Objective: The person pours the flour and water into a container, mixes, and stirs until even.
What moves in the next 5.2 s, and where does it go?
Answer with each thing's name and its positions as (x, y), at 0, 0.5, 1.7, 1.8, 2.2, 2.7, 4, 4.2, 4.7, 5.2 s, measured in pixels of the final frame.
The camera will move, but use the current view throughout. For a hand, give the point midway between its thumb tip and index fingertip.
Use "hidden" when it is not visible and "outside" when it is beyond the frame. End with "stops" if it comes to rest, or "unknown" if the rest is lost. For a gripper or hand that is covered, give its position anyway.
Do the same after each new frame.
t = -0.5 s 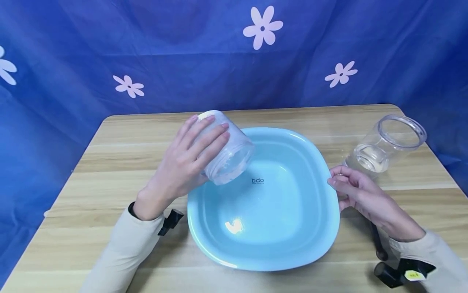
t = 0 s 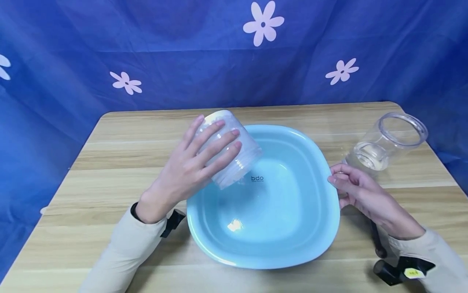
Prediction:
translucent plastic flour jar: (227, 149) (233, 147) (238, 154) (238, 155) (240, 158) (242, 159) (250, 166) (251, 163) (247, 156) (231, 140)
left hand: (216, 147) (223, 149) (230, 156) (231, 157) (234, 162) (235, 164) (249, 168) (250, 166) (241, 159) (216, 142)

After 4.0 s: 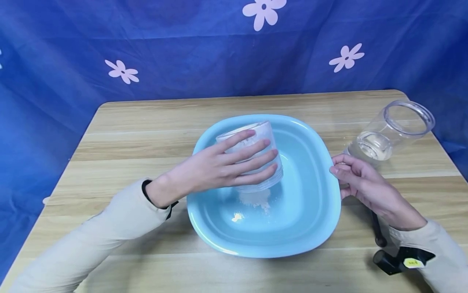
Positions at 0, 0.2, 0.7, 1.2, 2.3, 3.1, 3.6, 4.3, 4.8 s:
translucent plastic flour jar: (250, 157) (250, 154) (246, 148) (230, 130) (238, 148) (229, 136) (197, 123) (162, 124) (149, 133)
left hand: (249, 159) (250, 157) (241, 150) (215, 133) (232, 150) (219, 143) (188, 123) (147, 121) (136, 132)

